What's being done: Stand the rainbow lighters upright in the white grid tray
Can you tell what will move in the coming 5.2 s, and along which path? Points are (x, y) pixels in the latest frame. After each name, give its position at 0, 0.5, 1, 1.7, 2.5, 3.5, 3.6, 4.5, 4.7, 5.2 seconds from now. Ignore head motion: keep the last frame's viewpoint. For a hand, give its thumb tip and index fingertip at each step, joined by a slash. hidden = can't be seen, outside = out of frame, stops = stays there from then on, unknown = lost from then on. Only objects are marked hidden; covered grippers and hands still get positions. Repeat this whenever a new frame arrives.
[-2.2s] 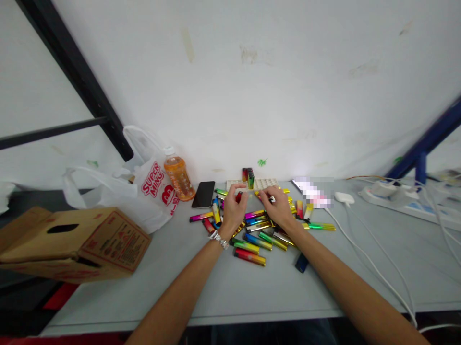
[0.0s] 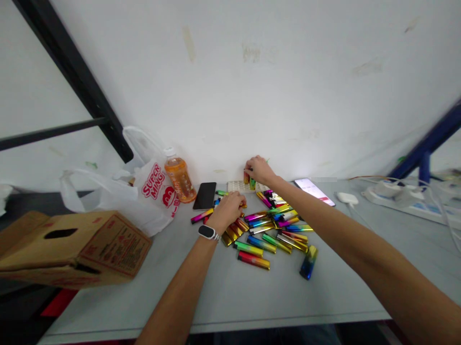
magenta-gold lighter: (242, 202) (244, 192) (251, 192) (257, 198) (265, 199) (259, 193) (259, 193) (246, 181) stops
left hand: (240, 207)/(245, 207) (243, 191)/(247, 188) (250, 191)/(244, 193) (244, 194)/(241, 202) (246, 203)/(242, 209) (242, 213)/(246, 211) (241, 213)/(245, 211) (240, 196)/(240, 193) (240, 191)/(235, 190) (236, 185)/(225, 186)
right hand: (247, 169)/(247, 171) (244, 170)/(245, 171) (254, 180)/(252, 184) (253, 190)/(251, 195) (259, 194)/(263, 206) unknown

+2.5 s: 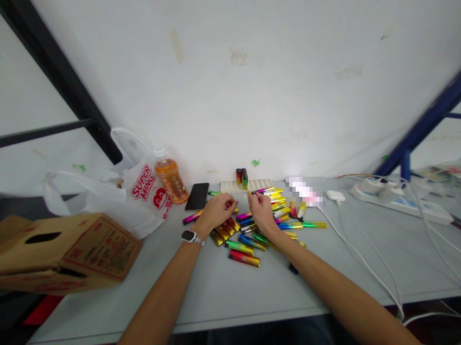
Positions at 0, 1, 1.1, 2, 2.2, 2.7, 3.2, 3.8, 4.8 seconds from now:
magenta-gold lighter: (251, 198) (245, 193) (245, 192) (236, 181) stops
magenta-gold lighter: hidden hidden hidden (224, 195) (224, 196) (226, 188) (242, 187) (252, 197) (250, 197)
left hand: (236, 203)/(233, 209) (233, 213)/(236, 211) (232, 213)/(236, 211) (230, 197)/(230, 193) (229, 192)/(225, 190) (226, 186)/(215, 187) (228, 186)/(224, 195) (234, 203)/(232, 202) (226, 208)/(233, 203)

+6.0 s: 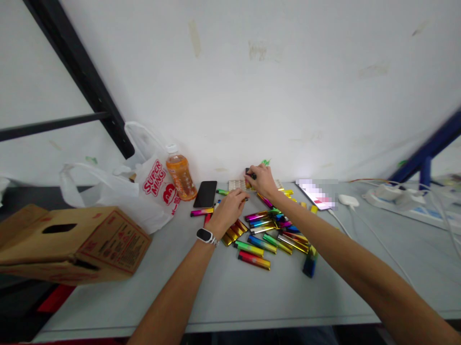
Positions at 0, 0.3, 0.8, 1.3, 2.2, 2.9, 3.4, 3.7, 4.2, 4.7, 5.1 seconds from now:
gold rainbow lighter: hidden (240, 194) (236, 193) (242, 185) (267, 195) (267, 195) (261, 193) (255, 193) (248, 180) stops
left hand: (243, 201)/(251, 199) (243, 197)/(248, 193) (239, 195)/(242, 190) (242, 186)/(234, 186) (246, 197)/(243, 203) (242, 203)/(242, 197) (242, 205)/(242, 198) (235, 205)/(243, 200) (232, 205)/(241, 201) (239, 205)/(245, 204) (244, 193)/(245, 188)
right hand: (246, 176)/(247, 176) (246, 174)/(248, 176) (246, 174)/(248, 177) (251, 180)/(251, 188) (266, 183)/(266, 200) (267, 180)/(264, 200) (264, 182)/(252, 186) (251, 188)/(253, 190) (244, 175)/(245, 174) (245, 177)/(245, 178) (248, 178)/(247, 174)

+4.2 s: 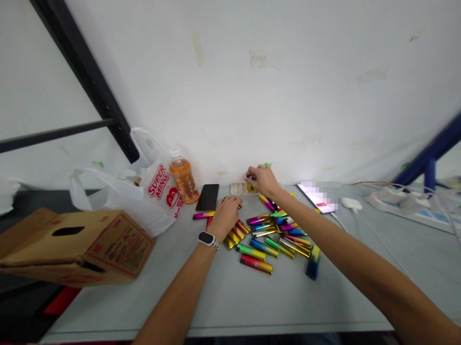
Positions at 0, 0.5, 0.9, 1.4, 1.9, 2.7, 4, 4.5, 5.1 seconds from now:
green-gold lighter: hidden (243, 204) (245, 196) (257, 188) (270, 196) (269, 195) (243, 177) stops
left hand: (234, 208)/(243, 204) (240, 208)/(247, 207) (246, 197)/(247, 191) (256, 199)/(250, 198) (254, 198)/(253, 208) (253, 197)/(252, 208) (238, 213)/(239, 213) (245, 215)/(237, 213) (253, 219)/(240, 211)
right hand: (246, 179)/(247, 178) (246, 181)/(247, 181) (250, 182)/(248, 177) (259, 186)/(256, 195) (272, 182)/(267, 201) (271, 182)/(267, 202) (240, 174)/(241, 170) (240, 174)/(242, 173) (241, 170)/(244, 174)

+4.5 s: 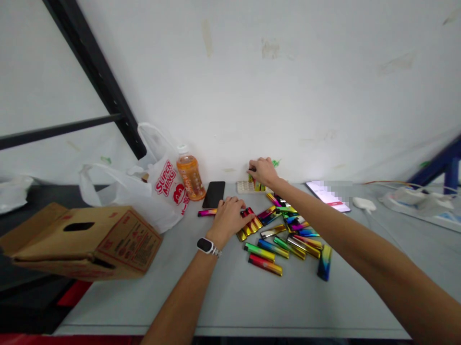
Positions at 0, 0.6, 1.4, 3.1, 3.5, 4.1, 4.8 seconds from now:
red-gold lighter: (254, 218) (253, 216) (251, 199) (273, 199) (263, 189) (251, 178) (252, 177)
red-gold lighter: hidden hidden hidden hidden hidden (250, 216) (243, 199)
left hand: (254, 213)/(245, 211) (262, 218)/(248, 209) (252, 202)/(249, 189) (256, 224)/(248, 214) (256, 220)/(249, 211) (257, 216)/(244, 210) (252, 201)/(246, 192)
right hand: (248, 171)/(250, 170) (250, 167)/(252, 171) (251, 175)/(251, 165) (268, 191)/(269, 205) unknown

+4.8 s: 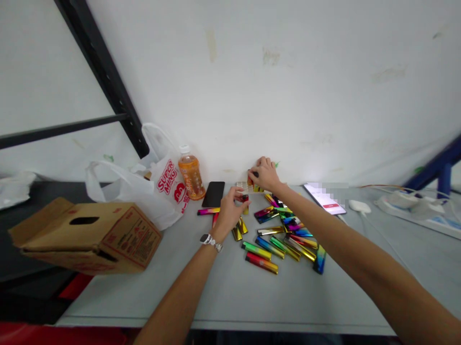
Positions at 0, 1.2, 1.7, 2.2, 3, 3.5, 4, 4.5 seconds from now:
red-gold lighter: (242, 198) (268, 201) (265, 201) (261, 199) (251, 180) stops
gold rainbow lighter: hidden hidden hidden hidden (245, 207) (243, 201) (243, 199) (256, 194)
left hand: (250, 201)/(245, 192) (253, 205)/(253, 209) (257, 205)/(257, 210) (249, 227)/(239, 213) (249, 212)/(247, 198) (247, 204)/(245, 200) (248, 201)/(245, 199) (250, 201)/(248, 199)
right hand: (249, 174)/(250, 173) (263, 192)/(264, 206) (262, 192)/(263, 207) (258, 192)/(258, 194) (251, 177)/(250, 176) (250, 176)/(248, 179) (248, 177)/(247, 174) (252, 191)/(251, 195)

